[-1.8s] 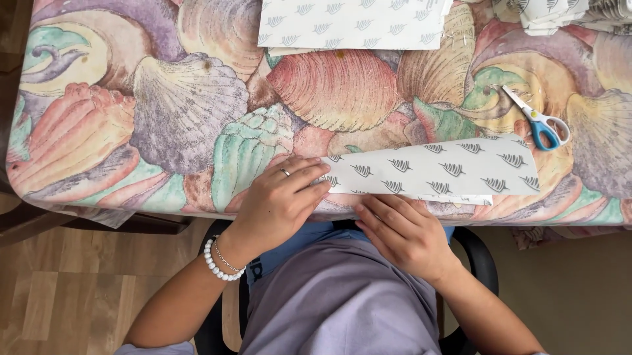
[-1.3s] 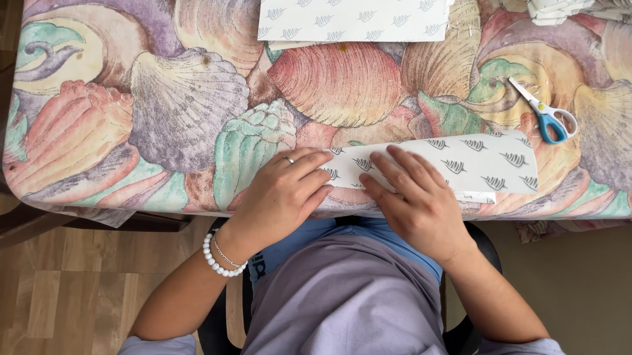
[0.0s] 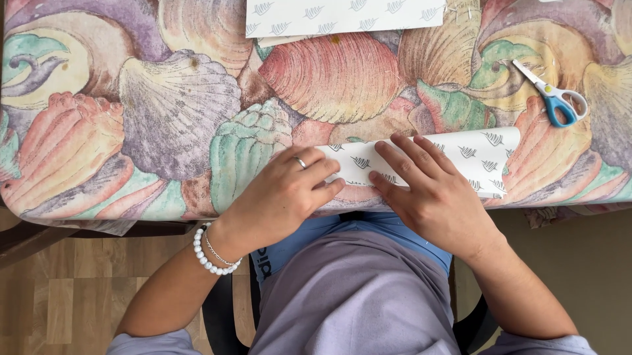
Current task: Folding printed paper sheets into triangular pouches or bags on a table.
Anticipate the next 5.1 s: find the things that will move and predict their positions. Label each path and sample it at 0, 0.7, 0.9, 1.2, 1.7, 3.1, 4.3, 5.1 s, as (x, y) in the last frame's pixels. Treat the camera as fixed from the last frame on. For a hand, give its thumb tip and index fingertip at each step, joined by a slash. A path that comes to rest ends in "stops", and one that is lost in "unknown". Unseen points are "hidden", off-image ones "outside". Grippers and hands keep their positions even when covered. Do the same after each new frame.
left hand: (334, 188)/(337, 183) (326, 180)/(335, 183) (326, 180)/(335, 183) (320, 178)/(334, 184) (325, 181)/(336, 184) (334, 183)/(337, 184) (337, 182)/(339, 186) (321, 183)/(350, 182)
right hand: (377, 189)/(372, 177) (391, 189)/(386, 182) (391, 193)/(393, 190) (417, 185)/(401, 183) (436, 187)/(425, 182) (460, 186)/(437, 182) (374, 186)/(369, 141) (477, 166)/(511, 131)

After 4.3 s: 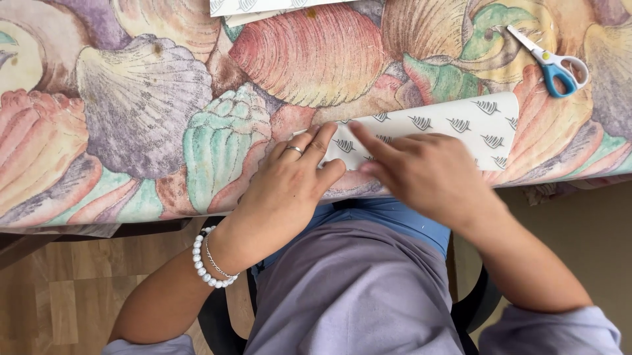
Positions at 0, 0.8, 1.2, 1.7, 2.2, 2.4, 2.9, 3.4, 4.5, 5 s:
leaf-printed folded paper sheets: (410, 136) (408, 140) (406, 141) (405, 140) (406, 137) (406, 135) (412, 136) (405, 135) outside outside
left hand: (323, 171)/(325, 174) (306, 172)/(337, 169) (326, 181)/(346, 172) (358, 200)/(347, 176) (353, 198)/(349, 172) (357, 203)/(346, 172) (347, 163)/(344, 161) (341, 167)/(344, 166) (485, 27)/(464, 23) outside
right hand: (363, 172)/(355, 125) (472, 145)/(508, 104) (457, 169)/(448, 166) (422, 177)/(417, 133) (462, 110)/(455, 95) (480, 107)/(490, 94) (460, 157)/(450, 161) (373, 129)/(377, 117) outside outside

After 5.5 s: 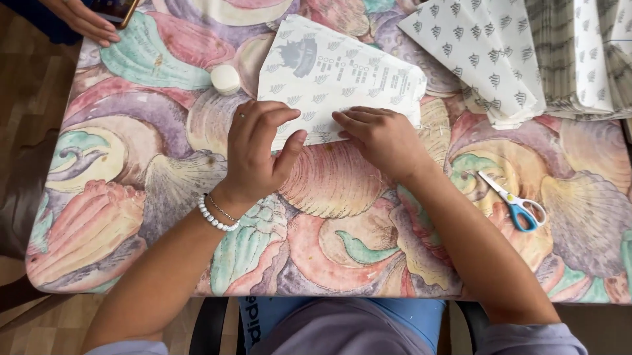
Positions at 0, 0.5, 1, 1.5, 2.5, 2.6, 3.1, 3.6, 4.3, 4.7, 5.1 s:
bunch of white printed paper sheets: (338, 79) (338, 78) (339, 83) (340, 80) (338, 85) (337, 86) (369, 64) (358, 217) (379, 194) (391, 188) (378, 190)
left hand: (304, 132)/(299, 113) (319, 139)/(312, 121) (309, 125)/(304, 125) (310, 117)/(312, 114) (308, 120)/(303, 123) (314, 129)/(308, 105) (332, 157)/(331, 118) (321, 162)/(294, 146) (333, 233)/(331, 207) (328, 240)/(337, 217) (303, 231)/(311, 213)
right hand: (341, 133)/(333, 116) (349, 122)/(354, 114) (332, 142)/(333, 128) (341, 116)/(344, 115) (338, 127)/(340, 120) (339, 125)/(342, 115) (411, 118)/(461, 75) (388, 280)/(377, 269) (460, 229)/(515, 197) (445, 236)/(527, 206) (450, 238)/(533, 212)

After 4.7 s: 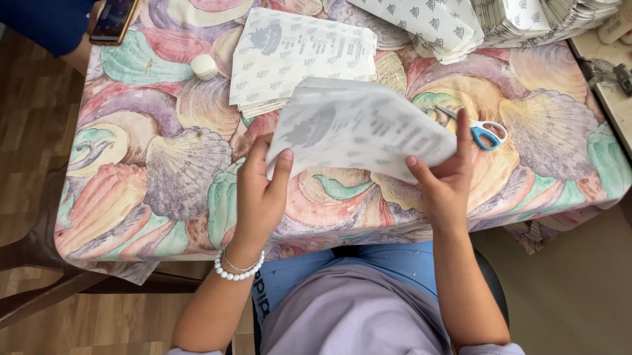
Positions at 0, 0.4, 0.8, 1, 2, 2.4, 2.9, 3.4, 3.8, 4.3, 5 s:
bunch of white printed paper sheets: (355, 128) (343, 132) (341, 138) (336, 145) (329, 140) (327, 142) (325, 142) (311, 147) (334, 201) (346, 199) (342, 199)
left hand: (285, 150)/(292, 133) (263, 145)/(271, 134) (259, 150)/(267, 143) (257, 152)/(261, 146) (251, 163)/(255, 159) (247, 161)/(254, 157) (252, 162)/(251, 153) (250, 165)/(250, 155) (266, 209)/(274, 190) (288, 151)/(295, 141) (286, 150)/(286, 151)
right hand: (409, 158)/(471, 111) (413, 158)/(477, 115) (409, 157)/(472, 120) (404, 159)/(465, 121) (396, 153)/(454, 114) (394, 155)/(443, 116) (411, 138)/(440, 105) (348, 112)/(348, 100) (353, 147)/(350, 149) (342, 151)/(339, 149) (350, 154)/(351, 158)

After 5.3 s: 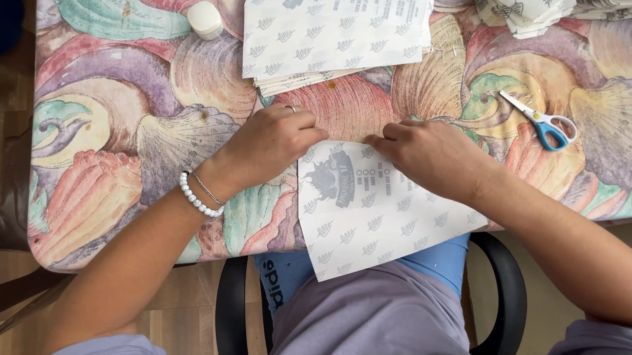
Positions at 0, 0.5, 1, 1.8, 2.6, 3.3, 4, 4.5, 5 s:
left hand: (312, 137)/(317, 140) (319, 145)/(318, 151) (316, 150)/(304, 156) (323, 167)/(345, 142) (319, 172)/(359, 143) (343, 167)/(362, 152) (379, 174)/(415, 149) (389, 179)/(429, 145) (395, 172)/(423, 146)
right hand: (393, 149)/(383, 147) (387, 156)/(367, 152) (401, 149)/(339, 147) (416, 145)/(391, 151) (451, 158)/(398, 144) (444, 159)/(382, 148) (464, 162)/(453, 158) (463, 159)/(461, 159) (471, 152)/(460, 151)

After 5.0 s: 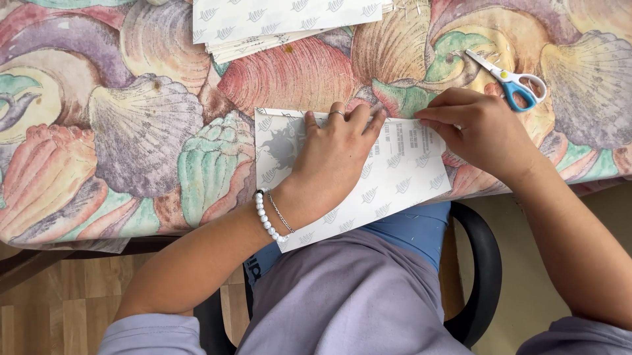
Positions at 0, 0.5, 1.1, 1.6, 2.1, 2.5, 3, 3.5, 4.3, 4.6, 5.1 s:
bunch of white printed paper sheets: (353, 176) (351, 175) (350, 174) (348, 174) (331, 167) (337, 170) (332, 172) (333, 173) (337, 174) (340, 175) (380, 152)
left hand: (353, 141)/(380, 112) (368, 143)/(380, 119) (369, 144)/(392, 115) (367, 147)/(389, 122) (371, 147)/(383, 127) (363, 143)/(383, 122) (354, 146)/(381, 120) (357, 147)/(380, 119) (368, 151)/(385, 118) (371, 148)/(376, 116) (363, 116)/(370, 98)
right hand: (430, 118)/(420, 118) (428, 124)/(416, 128) (424, 123)/(427, 127) (430, 124)/(437, 143) (411, 136)/(388, 112) (440, 138)/(422, 128) (427, 131)/(399, 120) (429, 131)/(396, 122) (474, 142)/(454, 119) (474, 138)/(459, 116) (479, 140)/(486, 92)

